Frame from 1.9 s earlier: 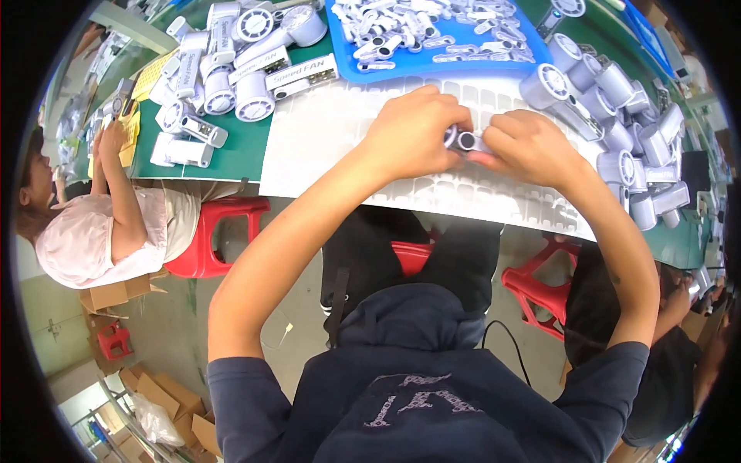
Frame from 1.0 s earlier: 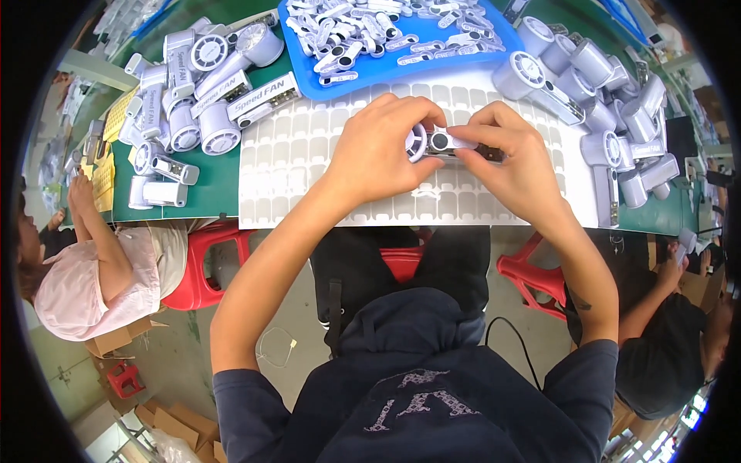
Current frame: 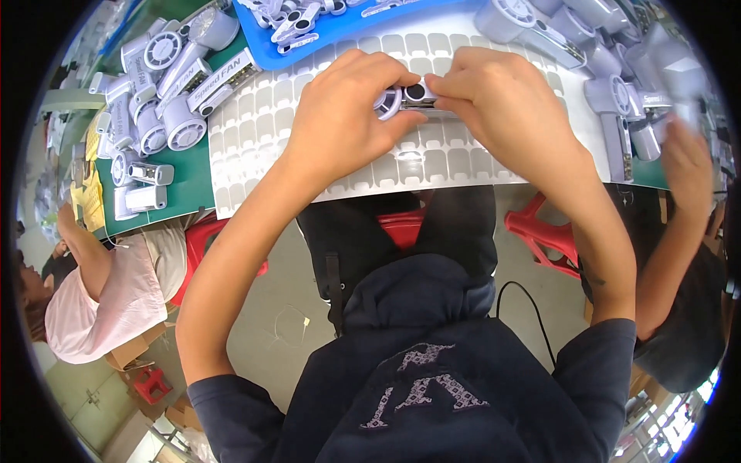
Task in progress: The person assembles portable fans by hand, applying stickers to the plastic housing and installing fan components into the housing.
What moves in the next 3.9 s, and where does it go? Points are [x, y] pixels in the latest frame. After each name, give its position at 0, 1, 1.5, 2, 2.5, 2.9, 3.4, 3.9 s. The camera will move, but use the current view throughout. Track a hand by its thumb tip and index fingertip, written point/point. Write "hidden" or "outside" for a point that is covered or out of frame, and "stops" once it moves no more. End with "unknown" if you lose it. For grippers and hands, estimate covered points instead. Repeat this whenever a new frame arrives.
lavender handheld fan: [421, 98] [446, 141] [438, 127] [233, 125] [214, 158] [256, 176] [257, 181] [245, 178]
small lavender button panel with black circle: [424, 91] hidden hidden hidden hidden [256, 189] [254, 190] [245, 190]
left hand: [406, 118]/[404, 85] [423, 158]/[428, 114] [410, 151]/[409, 103] [267, 145]/[208, 114] [220, 170]/[198, 124] [219, 192]/[234, 128] [239, 193]/[237, 141] [202, 194]/[215, 139]
right hand: [449, 98]/[441, 85] [454, 155]/[445, 109] [467, 140]/[453, 87] [460, 128]/[458, 98] [435, 131]/[431, 96] [426, 140]/[423, 103] [429, 137]/[425, 103] [429, 134]/[425, 101]

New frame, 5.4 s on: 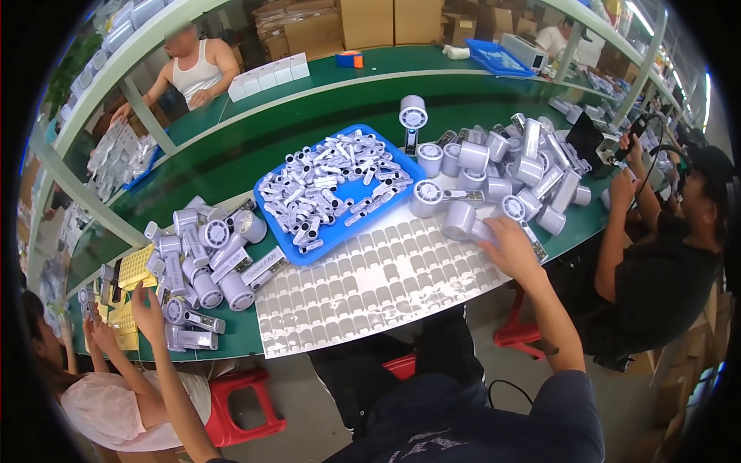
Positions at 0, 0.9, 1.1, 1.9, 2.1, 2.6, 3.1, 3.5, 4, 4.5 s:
lavender handheld fan: [475, 227] [396, 287] [384, 279] [380, 285] [382, 285] [374, 292] [397, 293] [398, 292] [402, 294] [404, 294]
small gray sticker: hidden hidden hidden hidden hidden hidden [453, 259] [410, 297] stops
left hand: [155, 296]/[149, 291] [416, 305]/[401, 243] [395, 303]/[378, 256] [411, 286]/[403, 277] [407, 284]/[398, 276] [403, 291]/[392, 280] [421, 293]/[409, 280] [426, 302]/[411, 281] [429, 303]/[412, 283] [426, 301]/[410, 288]
right hand: [486, 241]/[487, 218] [421, 295]/[399, 279] [432, 270]/[415, 253] [419, 265]/[412, 260] [419, 265]/[413, 259] [415, 267]/[407, 255] [447, 265]/[450, 250] [415, 299]/[415, 238] [416, 299]/[414, 245] [418, 300]/[415, 247]

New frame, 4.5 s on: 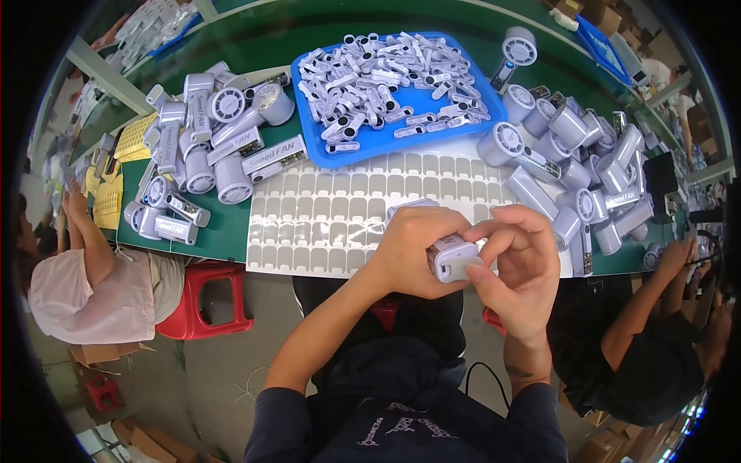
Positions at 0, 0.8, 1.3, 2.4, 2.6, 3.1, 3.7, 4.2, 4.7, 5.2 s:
lavender handheld fan: [445, 250] [445, 249] hidden [446, 248] [446, 249] [440, 246] [426, 236] [317, 149] [120, 172] [140, 178]
small gray sticker: [462, 267] [463, 266] [462, 267] [462, 262] [463, 262] [453, 257] [430, 240] [272, 106] hidden hidden
right hand: [469, 272]/[494, 205] [468, 270]/[492, 207] [469, 270]/[493, 208] [467, 267]/[490, 204] [465, 266]/[489, 207] [469, 253]/[472, 217] [446, 244]/[439, 224] [463, 218]/[461, 209] [458, 239]/[458, 227] [523, 199]/[535, 177]

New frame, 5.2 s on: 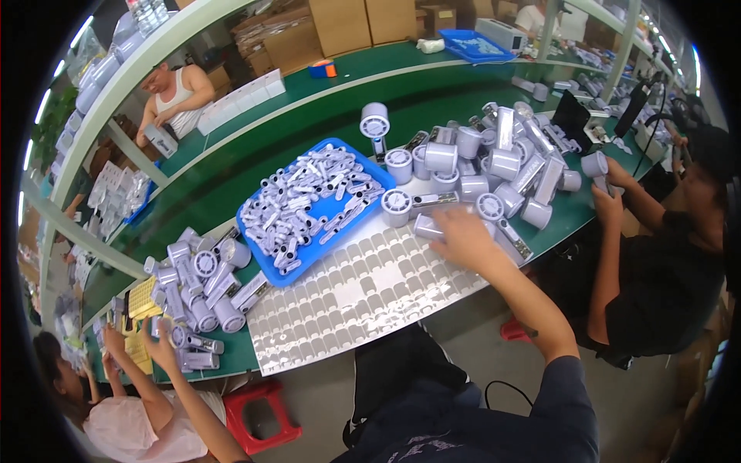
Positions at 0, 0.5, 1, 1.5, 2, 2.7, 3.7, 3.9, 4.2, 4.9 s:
lavender handheld fan: [452, 229] [361, 306] [391, 295] [450, 270] [444, 254] [435, 252] stops
lavender handheld fan: [417, 205] [417, 205] [417, 205] [429, 204] [398, 191] [343, 294] [343, 292] [353, 304] [369, 309] [378, 317]
small gray sticker: hidden hidden hidden hidden hidden hidden hidden hidden [395, 266] [369, 323]
left hand: [158, 323]/[148, 317] [379, 336]/[352, 285] [395, 316]/[381, 269] [432, 208]/[430, 185] [408, 213]/[403, 184] [364, 293]/[345, 278] [367, 297]/[354, 273] [376, 305]/[365, 286] [386, 308]/[373, 298] [397, 322]/[378, 301]
right hand: [439, 235]/[438, 212] [371, 328]/[353, 288] [407, 311]/[382, 281] [442, 288]/[428, 253] [422, 268]/[409, 235] [381, 280]/[371, 271] [378, 281]/[372, 274] [377, 280]/[373, 272] [399, 273]/[406, 259] [375, 326]/[371, 273]

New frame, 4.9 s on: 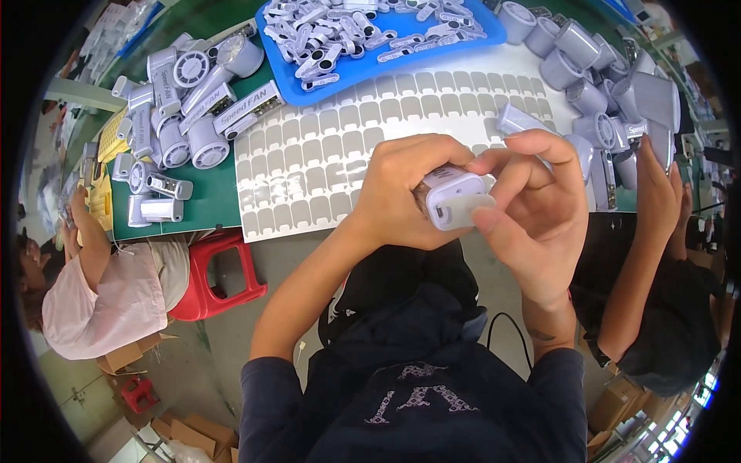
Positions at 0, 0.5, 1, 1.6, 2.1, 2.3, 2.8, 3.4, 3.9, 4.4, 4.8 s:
lavender handheld fan: [535, 131] [535, 131] [535, 131] [535, 131] [535, 131] [535, 131] [535, 131] [535, 131] [535, 131] [535, 131] [621, 145]
lavender handheld fan: [454, 197] [453, 197] [454, 197] [451, 195] [446, 193] [434, 195] [385, 159] [150, 232] [135, 205] [127, 187] [123, 177]
small gray sticker: [468, 210] [467, 208] [466, 206] [462, 202] [449, 198] [437, 198] [403, 144] [126, 245] hidden hidden hidden
left hand: [476, 215]/[469, 174] [477, 215]/[468, 175] [475, 210]/[470, 172] [476, 206]/[470, 172] [461, 210]/[468, 173] [460, 207]/[456, 169] [428, 154]/[431, 133] [141, 224]/[136, 208] [111, 191]/[97, 182] [122, 170]/[118, 162] [355, 203]/[346, 152]
right hand: [473, 219]/[505, 129] [470, 217]/[505, 129] [472, 214]/[502, 137] [470, 215]/[499, 141] [473, 193]/[461, 145] [455, 183]/[436, 158] [493, 135]/[467, 112] [402, 194]/[388, 149] [378, 203]/[365, 157] [493, 161]/[505, 119] [543, 155]/[560, 103]

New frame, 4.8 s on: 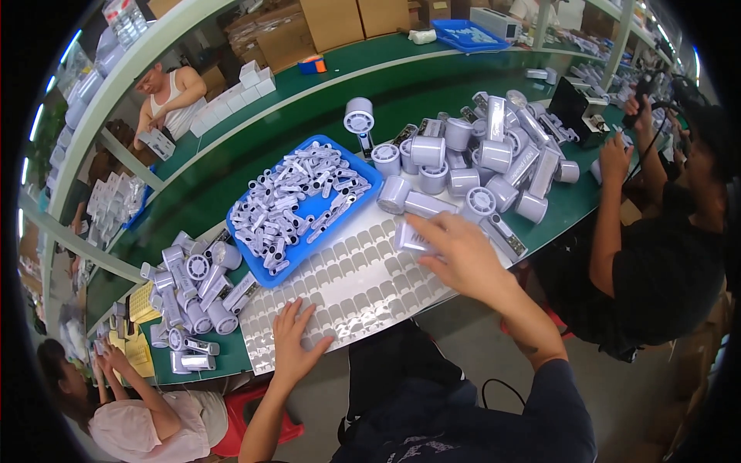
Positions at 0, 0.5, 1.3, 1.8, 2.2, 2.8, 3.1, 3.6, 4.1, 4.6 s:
lavender handheld fan: [426, 240] [498, 230] [348, 299] [352, 287] [339, 283] [354, 287] [354, 291] [358, 290] [373, 308] [371, 304]
small lavender button panel with black circle: hidden hidden hidden [323, 200] [342, 275] [354, 283] [355, 287] [357, 287] hidden hidden
left hand: [330, 340]/[312, 308] [327, 336]/[309, 305] [344, 313]/[326, 288] [351, 298]/[331, 270] [338, 290]/[332, 273] [350, 302]/[344, 277] [353, 304]/[345, 282] [353, 304]/[347, 283] [366, 321]/[359, 298] [364, 317]/[354, 294]
right hand: [429, 258]/[417, 217] [501, 243]/[510, 186] [356, 220]/[343, 209] [330, 207]/[330, 206] [345, 274]/[326, 267] [366, 287]/[355, 277] [367, 291]/[358, 281] [370, 288]/[360, 276] [385, 313]/[362, 291] [383, 311]/[362, 291]

